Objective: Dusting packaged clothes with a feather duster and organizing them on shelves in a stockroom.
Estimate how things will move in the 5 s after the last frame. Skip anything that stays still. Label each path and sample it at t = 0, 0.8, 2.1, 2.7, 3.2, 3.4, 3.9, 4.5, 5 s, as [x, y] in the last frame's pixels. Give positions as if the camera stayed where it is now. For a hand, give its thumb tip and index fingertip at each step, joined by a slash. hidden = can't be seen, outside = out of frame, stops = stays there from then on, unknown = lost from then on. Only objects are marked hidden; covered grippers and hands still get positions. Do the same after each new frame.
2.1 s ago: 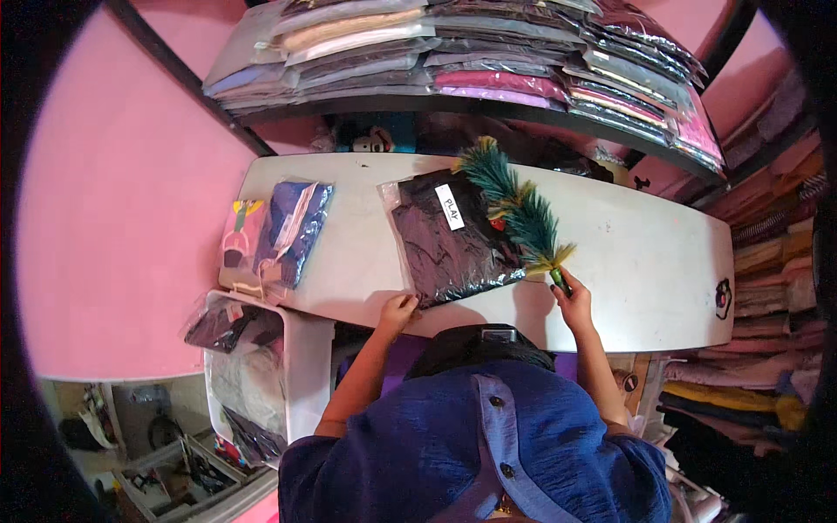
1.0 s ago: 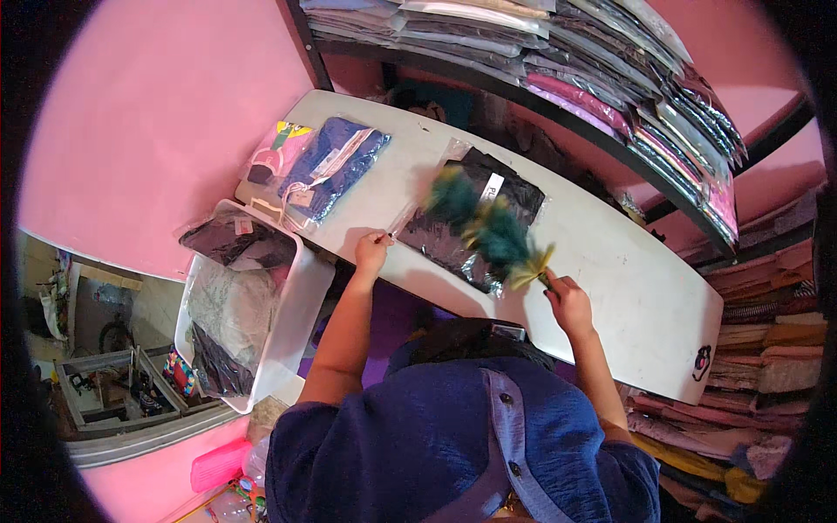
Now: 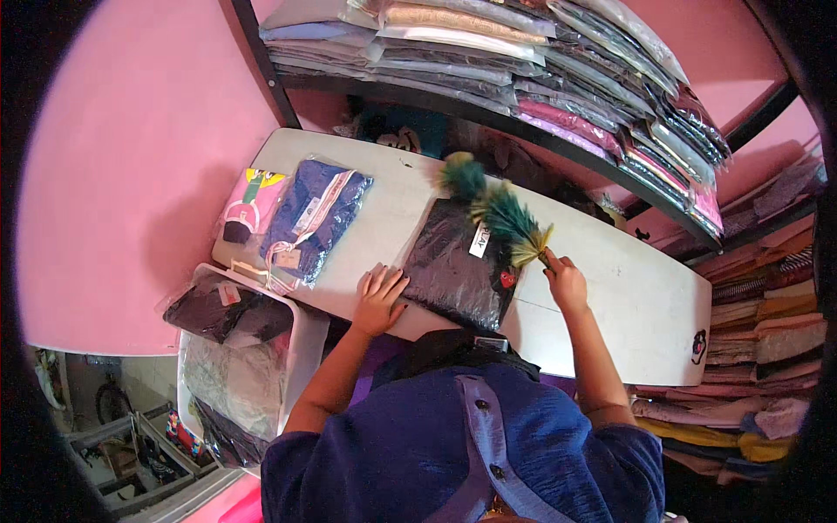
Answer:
green and yellow feather duster: [500, 213] [532, 252] [584, 263] stops
black PLAY shirt in clear bag: [462, 264] [462, 264] [475, 247] [471, 255] [467, 253] [466, 253] [468, 256] [465, 256] [499, 68]
left hand: [400, 306]/[405, 278] [395, 298]/[399, 277] [447, 243]/[450, 209] [430, 222]/[420, 209] [438, 210]/[435, 214] [439, 210]/[438, 215] [421, 234]/[418, 236] [420, 253]/[412, 237] [406, 85]/[391, 50]
right hand: [542, 276]/[541, 253] [541, 323]/[552, 305] [487, 246]/[502, 225] [515, 263]/[538, 251] [511, 255]/[526, 247] [510, 255]/[520, 251] [503, 262]/[514, 250] [498, 259]/[506, 239] [566, 75]/[573, 47]

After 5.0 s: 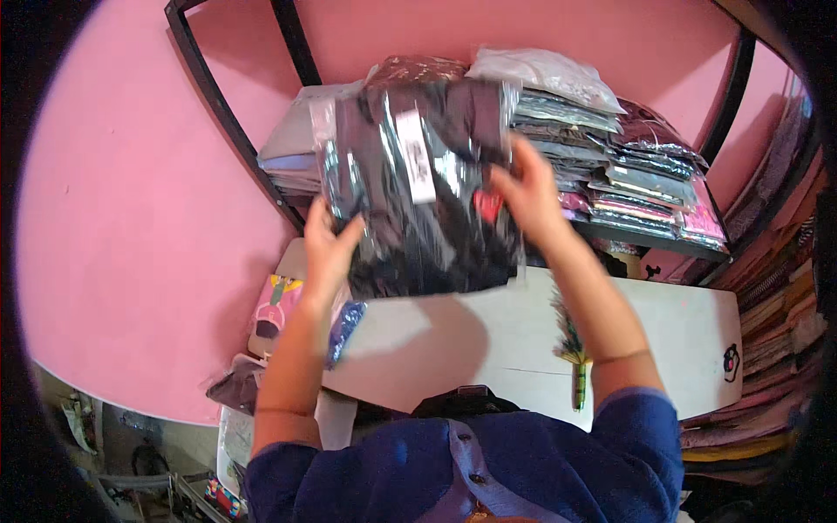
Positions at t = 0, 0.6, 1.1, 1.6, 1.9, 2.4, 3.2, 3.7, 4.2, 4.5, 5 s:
black PLAY shirt in clear bag: [421, 190] [426, 84] [418, 81] stops
green patterned garment in clear bag: [238, 438] [238, 438] [238, 438] [238, 438] [238, 438] [238, 438] [238, 438] [238, 438] [238, 438] [238, 438] [256, 458]
left hand: [357, 219]/[342, 191] [387, 64]/[388, 66] [379, 77]/[379, 52] [368, 113]/[386, 82] [364, 117]/[383, 86] [364, 262]/[366, 227] [410, 437]/[402, 417] [371, 487]/[363, 477] [304, 483]/[301, 477] [315, 484]/[309, 477] [323, 467]/[307, 456]
right hand: [487, 170]/[488, 140] [481, 43]/[492, 31] [468, 107]/[457, 82] [481, 110]/[471, 84] [482, 119]/[471, 92] [535, 220]/[534, 186] [548, 370]/[554, 345] [549, 381]/[551, 359] [504, 396]/[514, 372] [510, 394]/[520, 370] unknown

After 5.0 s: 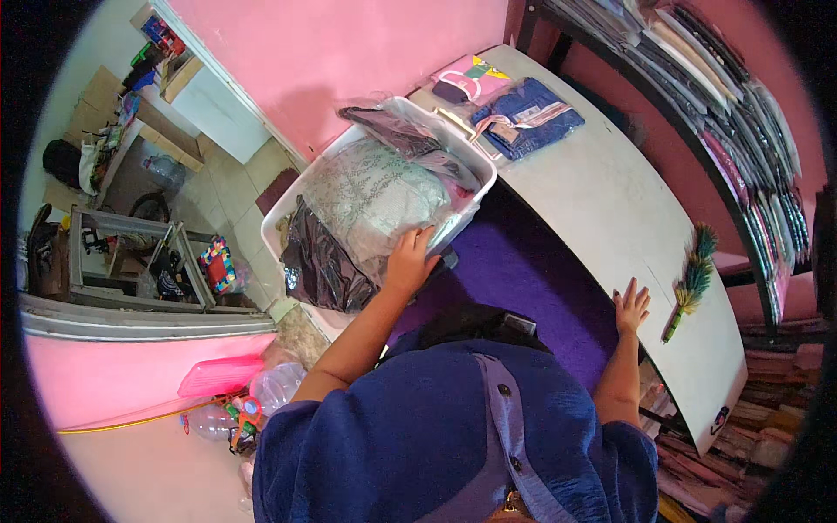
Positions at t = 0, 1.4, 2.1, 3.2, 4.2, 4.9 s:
green and yellow feather duster: [693, 281] [693, 281] [693, 281] [688, 283] [631, 213] [667, 229]
green patterned garment in clear bag: [377, 200] [372, 187] [403, 164] [561, 199] [565, 206] [576, 210]
left hand: [432, 255]/[431, 231] [394, 207]/[390, 204] [435, 46]/[421, 59] [532, 184]/[527, 160] [490, 179]/[489, 176] [504, 177]/[504, 167]

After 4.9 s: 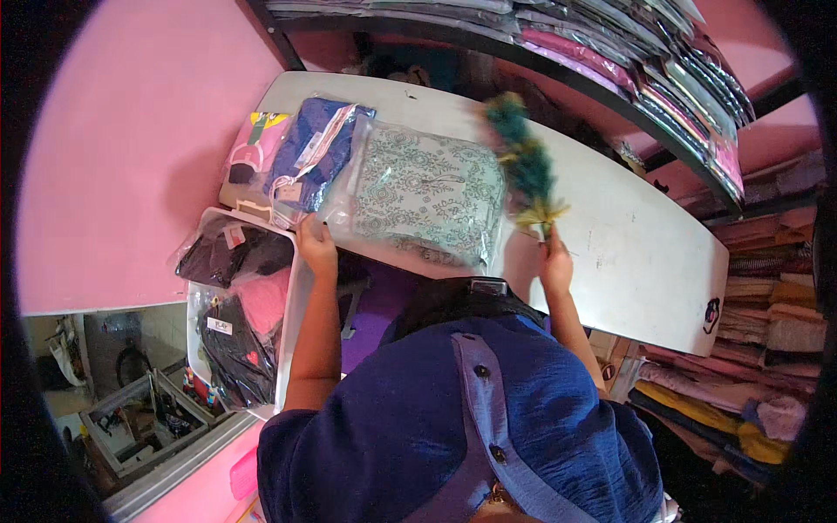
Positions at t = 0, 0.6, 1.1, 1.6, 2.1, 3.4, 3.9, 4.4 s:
green and yellow feather duster: [528, 170] [581, 184] [581, 184] [576, 187] [581, 192] [581, 192] [580, 194] [464, 214]
green patterned garment in clear bag: [425, 194] [420, 197] [447, 191] [463, 192] [461, 192] stops
left hand: [317, 228]/[311, 219] [378, 214]/[371, 192] [338, 220]/[333, 204] [364, 235]/[357, 217] [370, 224]/[364, 206] [417, 203]/[418, 175] [368, 221]/[361, 201] [362, 245]/[363, 242]
right hand: [536, 245]/[547, 220] [491, 215]/[492, 218] [529, 188]/[531, 192] [567, 245]/[583, 230] [554, 224]/[557, 218] [538, 216]/[537, 223] [583, 256]/[595, 246] [530, 274]/[529, 250]

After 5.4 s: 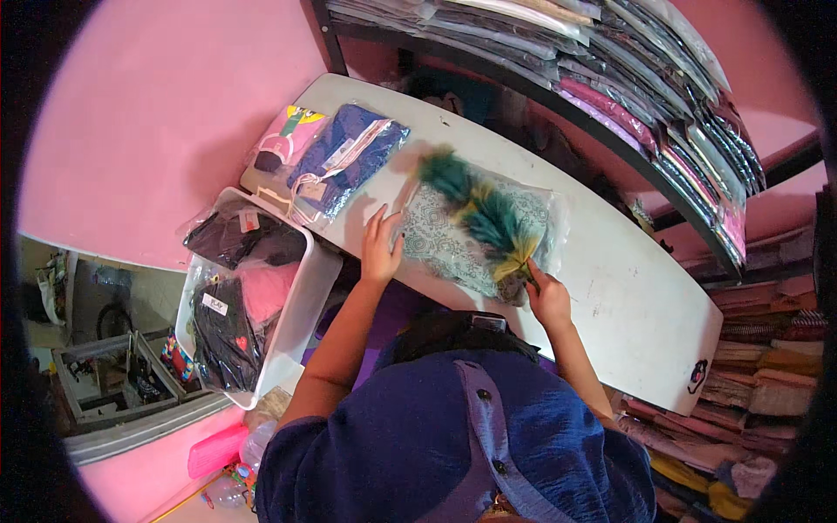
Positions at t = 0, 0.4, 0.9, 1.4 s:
green and yellow feather duster: [485, 216] [457, 202] [501, 221] [542, 245]
left hand: [395, 235]/[392, 214] [423, 213]/[425, 186] [441, 209]/[448, 185] [440, 205]/[446, 182]
right hand: [523, 288]/[522, 263] [510, 275]/[513, 249] [526, 307]/[538, 284] [521, 326]/[539, 310]

